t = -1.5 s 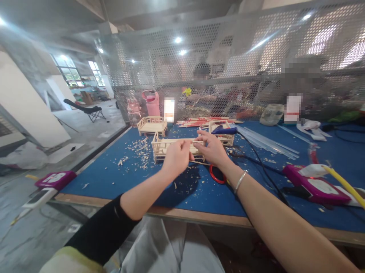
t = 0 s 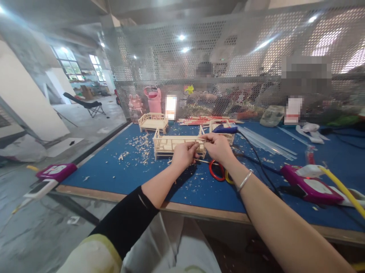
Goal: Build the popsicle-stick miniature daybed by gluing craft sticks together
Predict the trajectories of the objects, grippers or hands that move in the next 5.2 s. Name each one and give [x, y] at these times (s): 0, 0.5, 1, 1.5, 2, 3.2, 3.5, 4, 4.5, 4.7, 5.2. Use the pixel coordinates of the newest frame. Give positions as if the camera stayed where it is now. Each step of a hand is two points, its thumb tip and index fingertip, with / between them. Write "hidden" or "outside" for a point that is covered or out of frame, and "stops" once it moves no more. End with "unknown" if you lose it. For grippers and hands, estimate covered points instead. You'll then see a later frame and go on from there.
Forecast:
blue hot glue gun: [226, 130] [226, 130] [226, 130] [226, 130] [226, 130] [226, 130] [218, 126] [218, 98] [195, 117] stops
thin wooden craft stick: [198, 142] [197, 143] [196, 142] [197, 143] [193, 145] [183, 139] [189, 121] stops
left hand: [198, 144]/[201, 148] [195, 146]/[199, 151] [194, 146]/[197, 145] [195, 145]/[198, 146] [191, 147]/[193, 149] [177, 138]/[172, 140] [177, 122]/[170, 123] [177, 121]/[167, 120] [176, 124]/[166, 123] stops
right hand: [206, 144]/[197, 140] [195, 144]/[194, 140] [194, 142]/[193, 142] [216, 128]/[214, 126] [215, 132]/[220, 134] [225, 138]/[234, 129] [226, 134]/[224, 133] [230, 119]/[234, 122] [222, 139]/[219, 134] [220, 139]/[219, 132] [218, 138]/[218, 134]

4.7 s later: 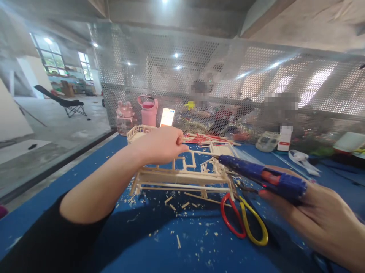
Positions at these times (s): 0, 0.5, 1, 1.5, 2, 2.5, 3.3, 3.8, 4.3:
blue hot glue gun: [266, 177] [255, 174] [260, 173] [260, 174] [273, 183] [265, 185] [286, 175] [295, 188] [291, 190]
thin wooden craft stick: [201, 152] [201, 152] [201, 153] [202, 153] [206, 152] [207, 152] [217, 152] stops
left hand: [185, 149]/[175, 150] [186, 149]/[175, 150] [187, 150]/[176, 150] [188, 149]/[178, 151] [189, 146]/[180, 149] [190, 146]/[182, 148] [194, 146]/[186, 150] stops
right hand: [260, 188]/[250, 173] [252, 184]/[244, 172] [257, 182]/[251, 174] [259, 185]/[253, 177] [270, 193]/[262, 183] [266, 195]/[258, 180] [272, 190]/[266, 196] [279, 198]/[271, 199] unknown

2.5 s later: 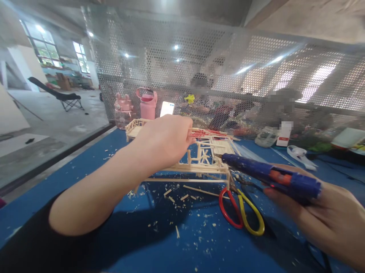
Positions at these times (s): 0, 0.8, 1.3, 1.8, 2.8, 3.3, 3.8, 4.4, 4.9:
blue hot glue gun: [275, 177] [290, 167] [302, 179] [299, 181] [293, 185] [285, 181] [287, 177] [320, 185] [233, 150]
thin wooden craft stick: [208, 145] [218, 145] [216, 144] [215, 145] [216, 147] [216, 148] [217, 149] [215, 146] [193, 165]
left hand: [190, 139]/[182, 141] [195, 139]/[186, 143] [194, 140]/[186, 142] [194, 140]/[186, 142] [194, 140]/[187, 142] [196, 141]/[189, 143] [196, 141]/[190, 143] [196, 142]/[187, 143] [184, 163]/[174, 165]
right hand: [267, 188]/[259, 173] [273, 183]/[266, 190] [280, 191]/[271, 193] unknown

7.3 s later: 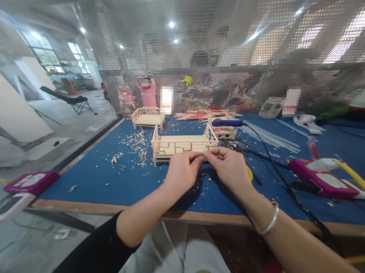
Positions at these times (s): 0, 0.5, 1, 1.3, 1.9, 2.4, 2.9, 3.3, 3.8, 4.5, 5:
thin wooden craft stick: [204, 153] [204, 155] [205, 147] [205, 147] [207, 147] [207, 146] [207, 146] [208, 147] [207, 147] hidden hidden
left hand: [204, 156]/[209, 159] [203, 158]/[207, 162] [198, 150]/[200, 150] [200, 149]/[201, 148] [202, 148]/[202, 147] [202, 148]/[203, 146] [203, 148]/[203, 145] [203, 147]/[203, 144] [200, 148]/[199, 146] [190, 119]/[194, 110] [198, 140]/[197, 120]
right hand: [204, 151]/[205, 156] [206, 157]/[203, 163] [223, 147]/[220, 135] [217, 150]/[208, 136] [214, 153]/[209, 136] [213, 154]/[209, 136] [212, 153]/[209, 135] [213, 155]/[209, 135] [214, 155]/[209, 135] [211, 150]/[218, 119] [202, 152]/[209, 134]

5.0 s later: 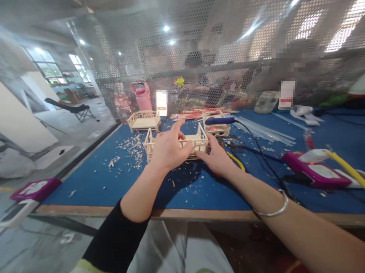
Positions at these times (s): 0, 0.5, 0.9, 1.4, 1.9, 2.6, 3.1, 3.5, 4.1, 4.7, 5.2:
left hand: [188, 141]/[186, 121] [191, 143]/[189, 122] [191, 143]/[188, 121] [191, 142]/[188, 120] [172, 129]/[167, 105] [177, 136]/[177, 121] [176, 138]/[178, 121] [145, 134]/[130, 114] [152, 153]/[148, 145] [152, 154]/[149, 145] [149, 153]/[146, 144]

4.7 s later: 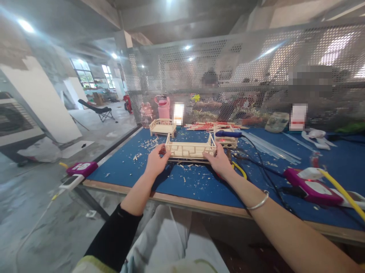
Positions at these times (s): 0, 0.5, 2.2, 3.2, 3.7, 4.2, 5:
right hand: [203, 153]/[212, 141] [208, 159]/[213, 141] [235, 162]/[235, 159] [209, 152]/[211, 159] [236, 145]/[234, 163] [219, 143]/[218, 152] [200, 153]/[208, 137]

